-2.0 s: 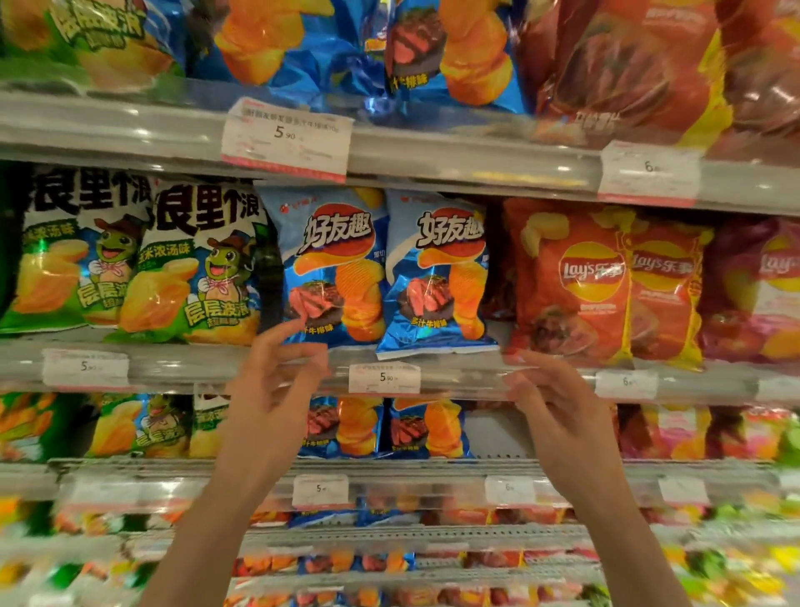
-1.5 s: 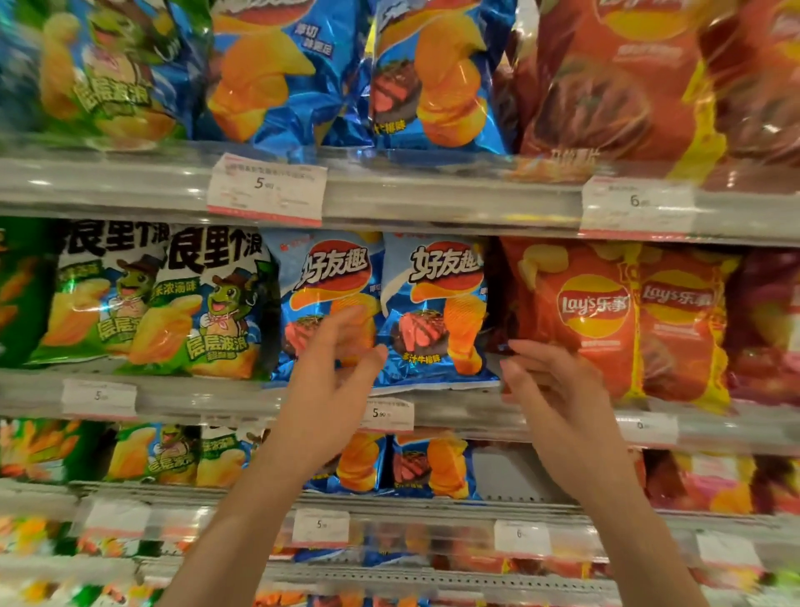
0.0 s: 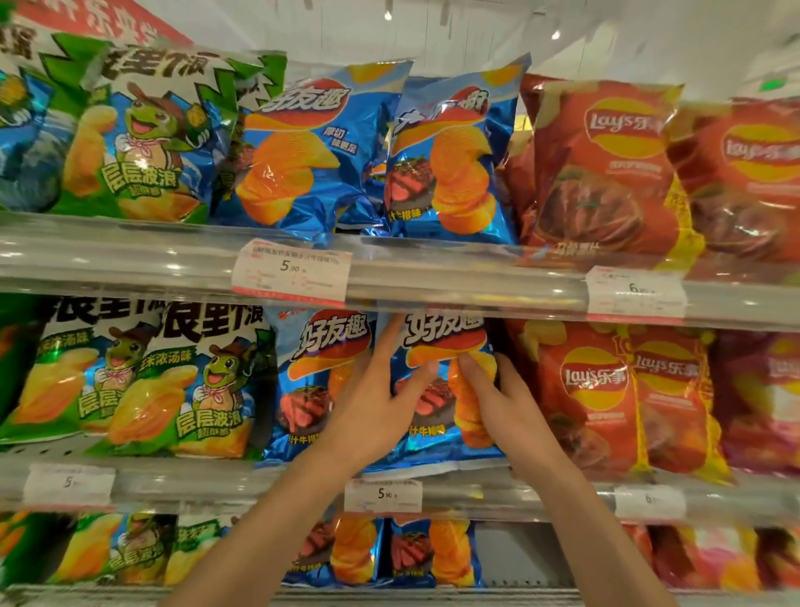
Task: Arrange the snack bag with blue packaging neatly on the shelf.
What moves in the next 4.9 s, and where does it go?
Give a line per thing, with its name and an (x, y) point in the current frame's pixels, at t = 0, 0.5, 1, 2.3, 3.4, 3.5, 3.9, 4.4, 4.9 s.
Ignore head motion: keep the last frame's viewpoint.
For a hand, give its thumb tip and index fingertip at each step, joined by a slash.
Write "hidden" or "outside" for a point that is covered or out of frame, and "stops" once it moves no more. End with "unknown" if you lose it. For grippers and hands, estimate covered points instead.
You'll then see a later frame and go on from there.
left hand: (435, 362)/(404, 305) (431, 364)/(405, 308) (403, 397)/(402, 355) (431, 353)/(420, 323) (289, 382)/(268, 340) (299, 365)/(272, 325) (299, 344)/(275, 317) (303, 335)/(275, 304) (306, 334)/(276, 295)
right hand: (465, 353)/(463, 348) (467, 371)/(488, 318) (473, 366)/(496, 321) (482, 373)/(498, 334) (379, 380)/(386, 359) (352, 366)/(374, 333) (351, 354)/(387, 328) (357, 357)/(388, 329) (352, 354)/(380, 310)

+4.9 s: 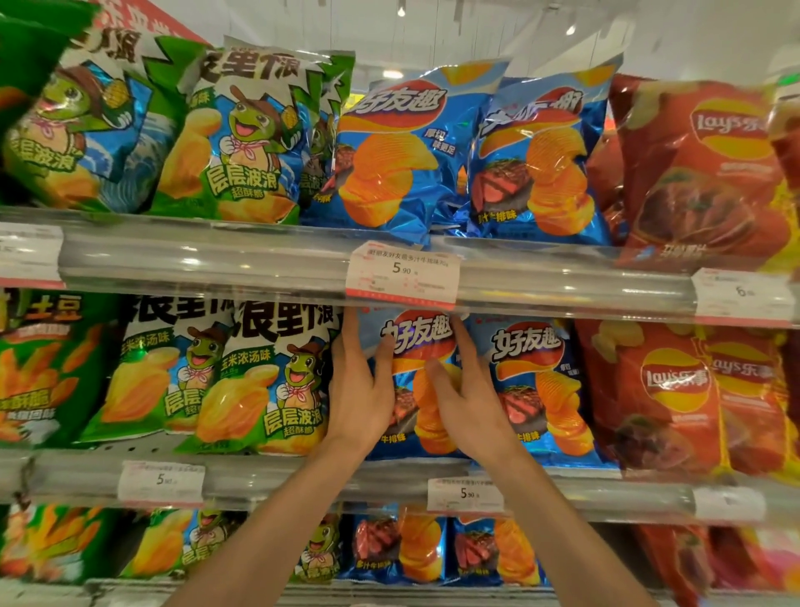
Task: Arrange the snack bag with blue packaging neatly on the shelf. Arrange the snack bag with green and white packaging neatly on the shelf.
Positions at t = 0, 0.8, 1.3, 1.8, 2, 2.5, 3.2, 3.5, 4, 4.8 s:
green and white snack bag: (266, 378) (266, 378) (266, 378) (266, 378) (266, 378) (269, 375) (263, 373) (238, 375) (268, 376) (277, 375)
left hand: (387, 335)/(356, 296) (390, 363)/(368, 314) (304, 440)/(316, 402) (225, 441)/(232, 409) (202, 416)/(205, 387) (237, 384)/(233, 339) (234, 330)/(224, 285) (202, 331)/(187, 284) (236, 322)/(222, 298) (248, 320)/(226, 303)
right hand: (433, 355)/(457, 310) (440, 380)/(459, 345) (456, 457)/(450, 441) (426, 467)/(416, 455) (393, 448)/(380, 436) (288, 355)/(294, 367) (285, 362)/(315, 333) (271, 360)/(300, 309) (288, 345)/(305, 332) (296, 324)/(327, 328)

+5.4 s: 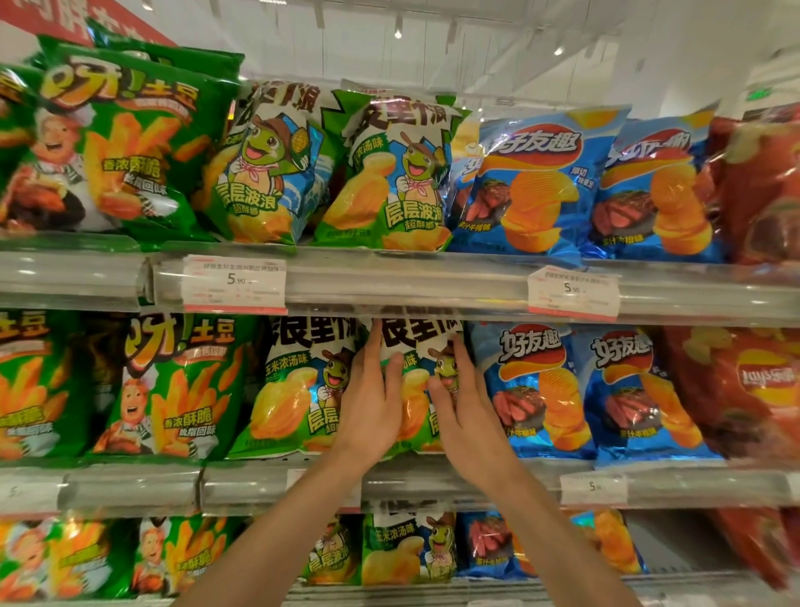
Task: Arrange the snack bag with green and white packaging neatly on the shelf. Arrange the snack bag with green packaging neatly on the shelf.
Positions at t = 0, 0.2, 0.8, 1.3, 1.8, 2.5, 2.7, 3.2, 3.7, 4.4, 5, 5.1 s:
green and white snack bag: (300, 386) (300, 386) (300, 386) (300, 386) (307, 378) (319, 379) (319, 380) (322, 380) (316, 383) (306, 382) stops
left hand: (397, 354)/(378, 318) (399, 357)/(382, 317) (365, 406)/(363, 374) (290, 430)/(292, 405) (288, 364)/(263, 326) (289, 341)/(276, 308) (290, 341)/(269, 308) (294, 336)/(270, 312) (288, 341)/(272, 311) (207, 443)/(220, 402) (90, 431)/(108, 407) (77, 420)/(91, 391)
right hand: (433, 377)/(454, 332) (431, 383)/(455, 339) (475, 418)/(468, 398) (477, 450)/(465, 445) (322, 357)/(344, 334) (330, 359)/(352, 322) (328, 350)/(357, 332) (329, 331)/(356, 341) (333, 355)/(357, 324) (326, 439)/(324, 421) (283, 464)/(274, 451) (264, 452)/(253, 440)

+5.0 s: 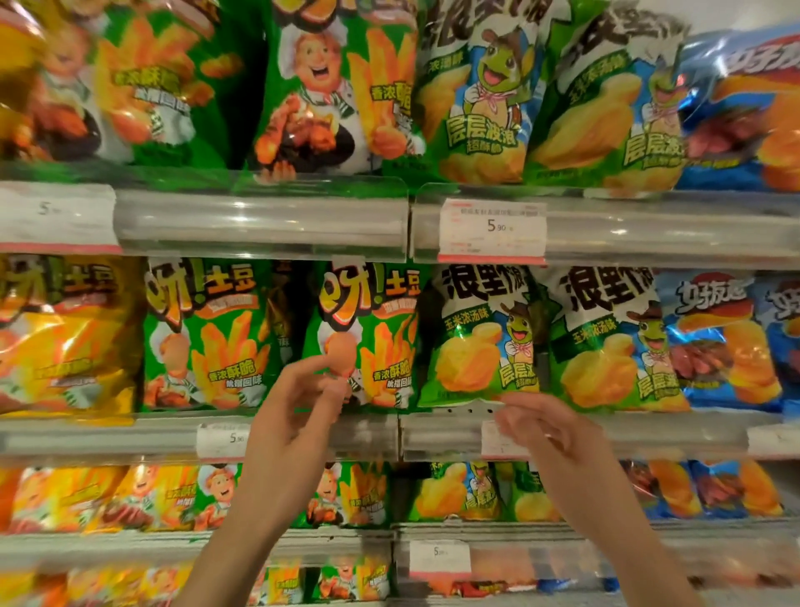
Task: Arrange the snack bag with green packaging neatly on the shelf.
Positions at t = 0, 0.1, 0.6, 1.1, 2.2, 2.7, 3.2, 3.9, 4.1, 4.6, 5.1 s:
green potato stick bag: (209, 334) (209, 334) (209, 334) (209, 334) (209, 334) (209, 334) (209, 334) (209, 334) (215, 335) (225, 335) (230, 335)
left hand: (338, 384)/(344, 361) (327, 373)/(322, 345) (351, 292)/(316, 250) (328, 294)/(295, 264) (331, 310)/(346, 291) (325, 353)/(313, 305) (238, 423)/(241, 391) (128, 351)/(121, 301) (156, 307)/(136, 249) (182, 298)/(170, 261) (174, 306)/(166, 281)
right hand: (510, 416)/(498, 403) (490, 405)/(477, 392) (376, 310)/(416, 256) (377, 309)/(421, 263) (362, 318)/(393, 266) (392, 368)/(404, 312) (405, 420)/(400, 399) (220, 366)/(233, 323) (181, 318)/(225, 255) (192, 343)/(238, 253) (203, 314)/(273, 298)

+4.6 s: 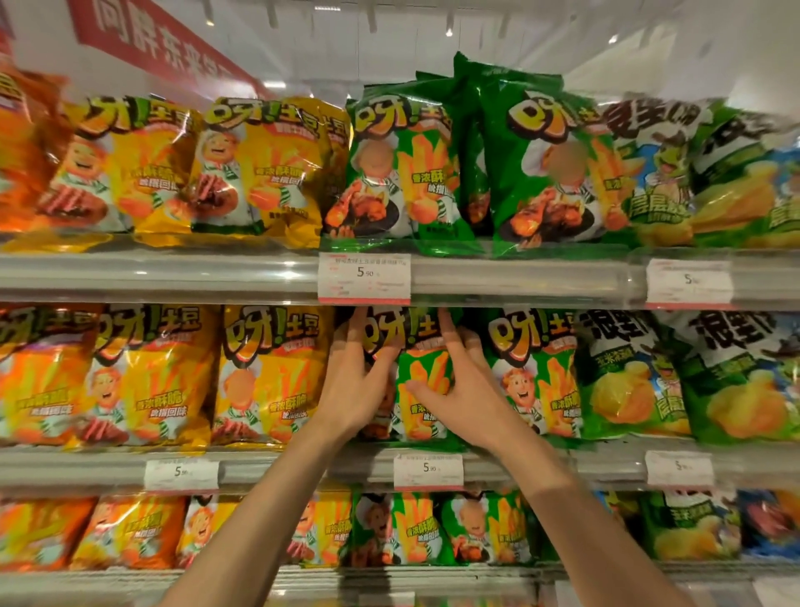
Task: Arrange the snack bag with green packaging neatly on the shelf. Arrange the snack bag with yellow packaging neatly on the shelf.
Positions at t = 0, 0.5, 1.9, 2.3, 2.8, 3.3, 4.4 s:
left hand: (394, 341)/(368, 310) (382, 347)/(355, 327) (337, 471)/(332, 433) (236, 461)/(245, 433) (191, 409)/(197, 370) (250, 355)/(240, 326) (246, 352)/(240, 324)
right hand: (408, 379)/(445, 303) (412, 354)/(443, 341) (463, 473)/(459, 451) (408, 487)/(405, 471) (268, 409)/(283, 379) (268, 364)/(317, 326) (267, 359)/(298, 320)

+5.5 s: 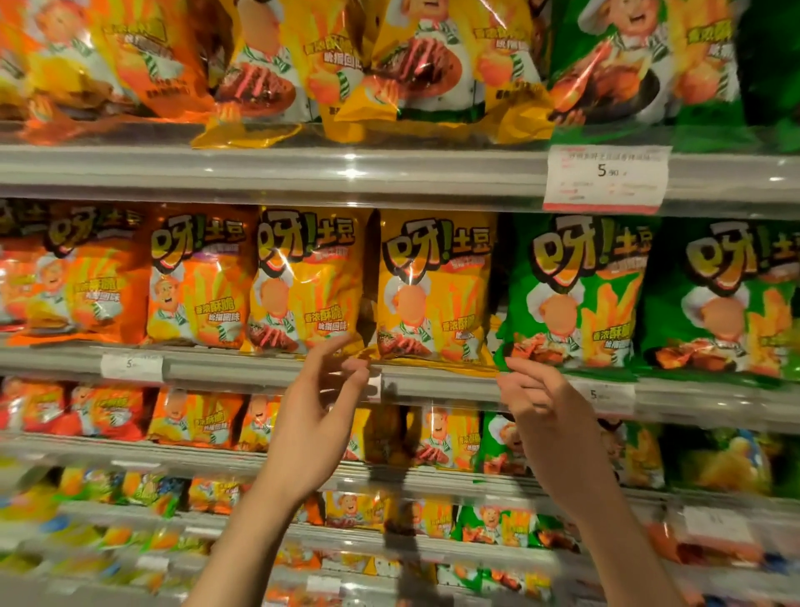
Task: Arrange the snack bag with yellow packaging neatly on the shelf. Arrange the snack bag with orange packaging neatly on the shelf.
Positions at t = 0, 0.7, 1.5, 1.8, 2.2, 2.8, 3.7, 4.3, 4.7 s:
left hand: (361, 371)/(358, 336) (214, 330)/(221, 303) (282, 259)/(259, 235) (284, 259)/(260, 235) (280, 258)/(253, 233) (285, 249)/(305, 235) (205, 375)/(205, 341) (112, 308)/(109, 277) (171, 260)/(168, 233)
right hand: (507, 384)/(502, 363) (360, 371)/(361, 358) (303, 257)/(373, 253) (315, 254)/(374, 253) (315, 256)/(378, 249) (325, 261)/(337, 236) (360, 392)/(364, 370) (225, 348)/(220, 328) (188, 264)/(238, 234)

